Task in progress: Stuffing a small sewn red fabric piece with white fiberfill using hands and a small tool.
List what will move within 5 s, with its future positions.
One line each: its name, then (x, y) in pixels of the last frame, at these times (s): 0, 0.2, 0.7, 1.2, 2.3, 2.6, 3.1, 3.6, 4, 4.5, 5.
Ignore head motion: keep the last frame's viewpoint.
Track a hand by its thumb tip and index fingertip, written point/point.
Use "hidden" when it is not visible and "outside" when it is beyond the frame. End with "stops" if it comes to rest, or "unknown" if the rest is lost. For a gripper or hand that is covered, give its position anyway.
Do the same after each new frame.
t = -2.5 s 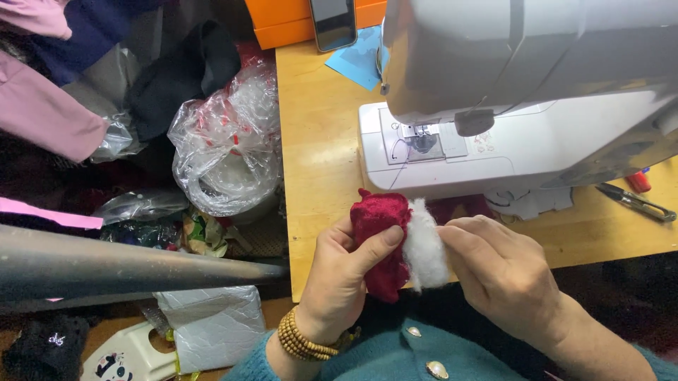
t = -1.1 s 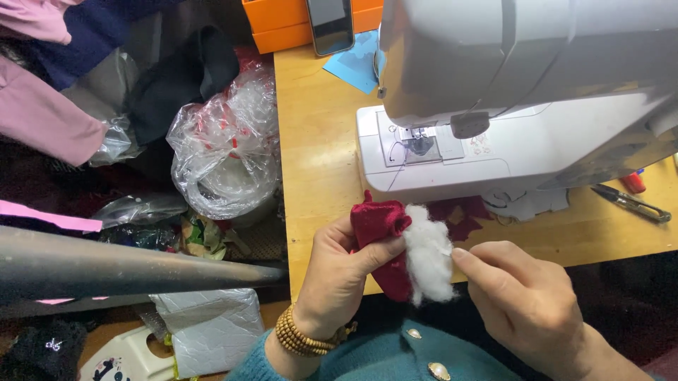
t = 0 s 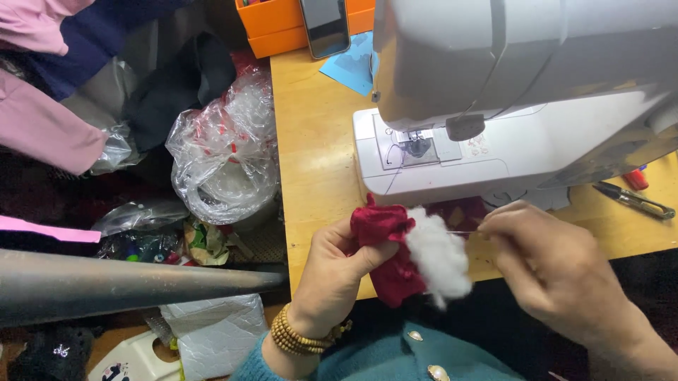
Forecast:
red sewn fabric piece: (383, 246) (403, 245) (405, 221) (408, 216) (405, 209) (406, 207) (403, 204) (407, 196) (400, 207) (405, 197) (395, 206)
white fiberfill wad: (438, 255) (454, 274) (411, 279) (402, 266) (407, 255) (388, 256) (367, 232) (397, 246) (389, 255) (396, 241) (401, 262)
thin metal tweezers: (464, 232) hidden hidden hidden (459, 196) (453, 210) (444, 236) (463, 200) (446, 212) (464, 207) (455, 198)
left hand: (394, 243)/(400, 219) (414, 255)/(424, 230) (400, 237)/(366, 200) (410, 256)/(401, 231) (396, 265)/(411, 249) (407, 249)/(393, 228) (393, 227)/(364, 205) (388, 251)/(398, 237) (396, 247)/(370, 223) (390, 242)/(391, 228) (387, 248)/(393, 243)
right hand: (494, 241)/(484, 233) (469, 224)/(448, 219) (428, 265)/(438, 242) (450, 257)/(435, 229) (430, 236)/(425, 235) (416, 242)/(413, 239) (410, 242)/(407, 243) (426, 233)/(419, 224) (417, 240)/(408, 237) (420, 236)/(420, 238) (417, 237)/(417, 243)

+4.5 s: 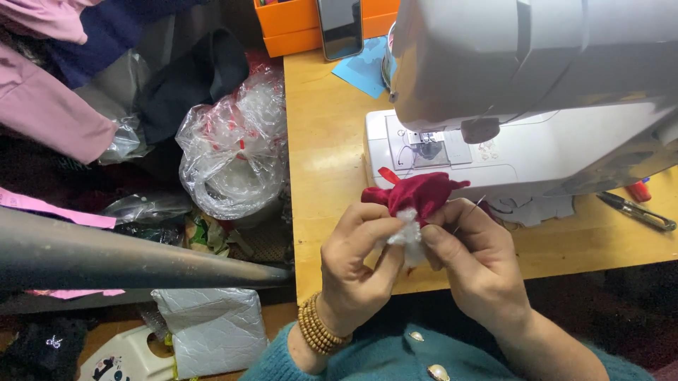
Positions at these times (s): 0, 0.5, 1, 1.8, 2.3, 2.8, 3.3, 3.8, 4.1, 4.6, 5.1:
red sewn fabric piece: (418, 195) (409, 203) (409, 210) (402, 205) (406, 206) (408, 196) (405, 208) (403, 214) (408, 207) (409, 208) (416, 202)
white fiberfill wad: (409, 237) (413, 257) (405, 262) (391, 254) (397, 255) (396, 237) (395, 251) (391, 249) (398, 249) (395, 251) (401, 244)
thin metal tweezers: (476, 206) (468, 197) (455, 212) (435, 217) (443, 218) (457, 209) (436, 211) (433, 232) (435, 223) (446, 220) (446, 217)
left hand: (403, 237)/(405, 224) (400, 243)/(407, 238) (404, 242)/(387, 224) (383, 233)/(387, 232) (395, 235)/(387, 217) (391, 226)/(381, 233) (397, 243)/(385, 219) (386, 233)/(378, 222) (382, 239)/(393, 227) (401, 237)/(386, 231) (384, 236)/(388, 215)
right hand: (432, 233)/(431, 235) (429, 234)/(429, 240) (421, 239)/(426, 245) (406, 233)/(403, 234) (412, 232)/(412, 238) (422, 226)/(420, 219) (410, 237)/(409, 242) (407, 248)/(408, 256) (409, 240)/(408, 242) (417, 237)/(417, 240) (425, 234)/(423, 234)

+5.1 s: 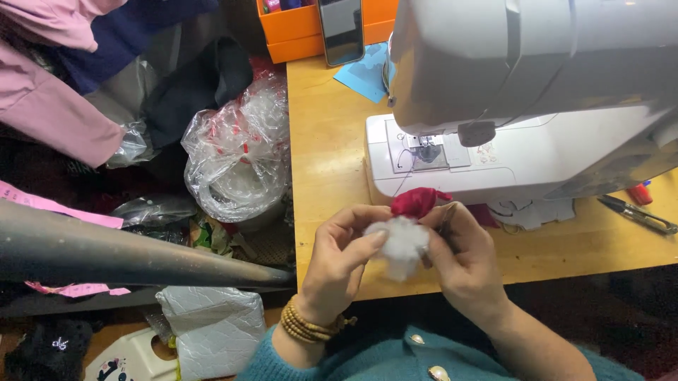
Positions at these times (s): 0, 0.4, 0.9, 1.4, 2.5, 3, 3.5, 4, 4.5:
red sewn fabric piece: (415, 203) (415, 210) (418, 213) (408, 215) (411, 217) (406, 213) (417, 209) (403, 218) (419, 209)
white fiberfill wad: (400, 244) (410, 252) (408, 256) (431, 253) (413, 264) (401, 253) (410, 250) (393, 243) (411, 246)
thin metal tweezers: (445, 218) (444, 217) (454, 220) (454, 194) (456, 225) (440, 240) (457, 227) (437, 246) (460, 213)
left hand: (384, 236)/(389, 216) (402, 243)/(397, 213) (408, 244)/(389, 227) (394, 252)/(386, 245) (410, 248)/(389, 229) (385, 237)/(382, 239) (406, 244)/(400, 242) (388, 233)/(373, 217) (396, 250)/(401, 238)
right hand: (425, 235)/(423, 235) (424, 242)/(417, 239) (425, 246)/(424, 250) (450, 216)/(427, 209) (435, 249)/(432, 254) (412, 250)/(411, 252) (428, 244)/(427, 248) (413, 252)/(416, 254) (430, 233)/(439, 245)

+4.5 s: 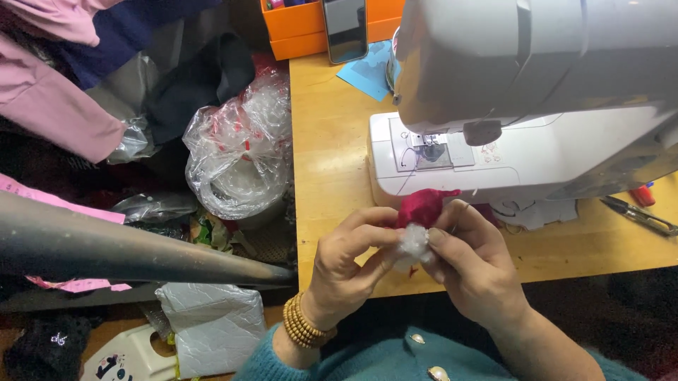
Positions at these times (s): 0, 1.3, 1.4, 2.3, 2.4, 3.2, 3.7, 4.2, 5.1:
red sewn fabric piece: (422, 208) (426, 194) (423, 195) (427, 203) (428, 204) (437, 206) (427, 205) (441, 200) (442, 201)
white fiberfill wad: (413, 246) (414, 227) (408, 226) (422, 223) (423, 226) (424, 238) (409, 228) (429, 225) (418, 223)
thin metal tweezers: (462, 213) (456, 204) (458, 202) (476, 184) (477, 185) (480, 194) (458, 211) (486, 194) (472, 214)
left hand: (399, 249)/(403, 237) (400, 222)/(416, 211) (405, 224)/(413, 216) (407, 247)/(428, 218) (410, 238)/(427, 223) (417, 232)/(423, 239) (415, 221)/(408, 208) (424, 246)/(437, 220) (422, 219)/(407, 225)
right hand: (432, 232)/(441, 244) (434, 221)/(440, 236) (432, 224)/(442, 237) (440, 220)/(447, 231) (439, 226)/(445, 239) (448, 229)/(456, 243) (432, 233)/(439, 245) (451, 223)/(451, 224) (441, 231)/(439, 233)

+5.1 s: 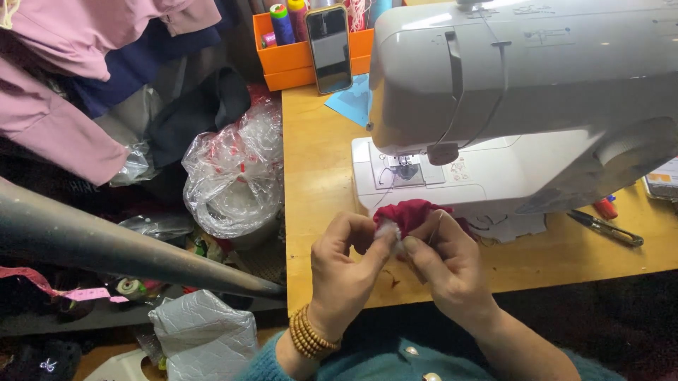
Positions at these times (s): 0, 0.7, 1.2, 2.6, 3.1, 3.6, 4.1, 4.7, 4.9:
red sewn fabric piece: (409, 216) (405, 218) (396, 227) (397, 228) (401, 228) (399, 226) (388, 232) (391, 234) (395, 227)
white fiberfill wad: (389, 236) (396, 246) (401, 261) (393, 255) (403, 259) (404, 252) (404, 241) (405, 229) (406, 235)
thin metal tweezers: (435, 228) (452, 205) (445, 217) (433, 236) (443, 222) (447, 217) (426, 240) (452, 190) (451, 197)
left hand: (392, 232)/(379, 238) (382, 247)/(386, 235) (397, 251)/(388, 241) (394, 247)/(379, 228) (403, 248)/(401, 244) (401, 253)/(386, 249) (381, 245)/(387, 217) (394, 234)/(396, 211) (408, 247)/(407, 225)
right hand: (409, 242)/(407, 244) (424, 238)/(429, 241) (413, 249)/(421, 255) (408, 255)/(417, 266) (415, 248)/(423, 257) (416, 244)/(424, 254) (401, 256)/(406, 264) (426, 222)/(419, 216) (424, 226)/(419, 223)

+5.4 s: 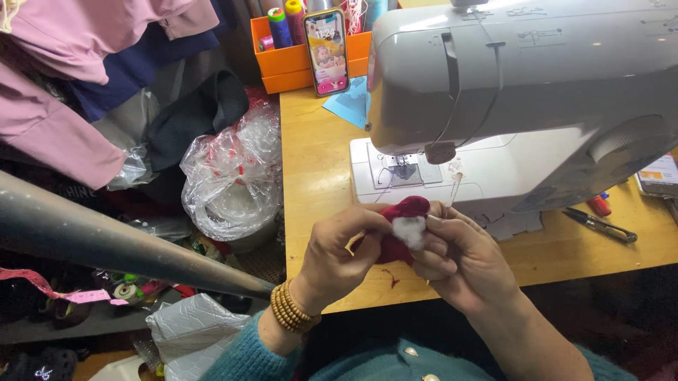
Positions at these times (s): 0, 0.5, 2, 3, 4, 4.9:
red sewn fabric piece: (396, 230) (390, 236) (399, 224) (382, 254) (387, 254) (391, 243)
white fiberfill wad: (409, 231) (397, 243) hidden (356, 287) (378, 291) (375, 273)
thin metal tweezers: (454, 192) (440, 209) hidden (466, 204) hidden hidden
left hand: (375, 235)/(390, 228) (401, 237)/(382, 220) (390, 239)/(397, 224) (379, 227)/(396, 218) (402, 233)/(405, 228) (402, 216)/(407, 215)
right hand: (430, 220)/(435, 226) (415, 236)/(420, 242) (411, 230)/(427, 243) (434, 235)/(425, 229) (425, 257)/(414, 244) (434, 250)/(424, 250)

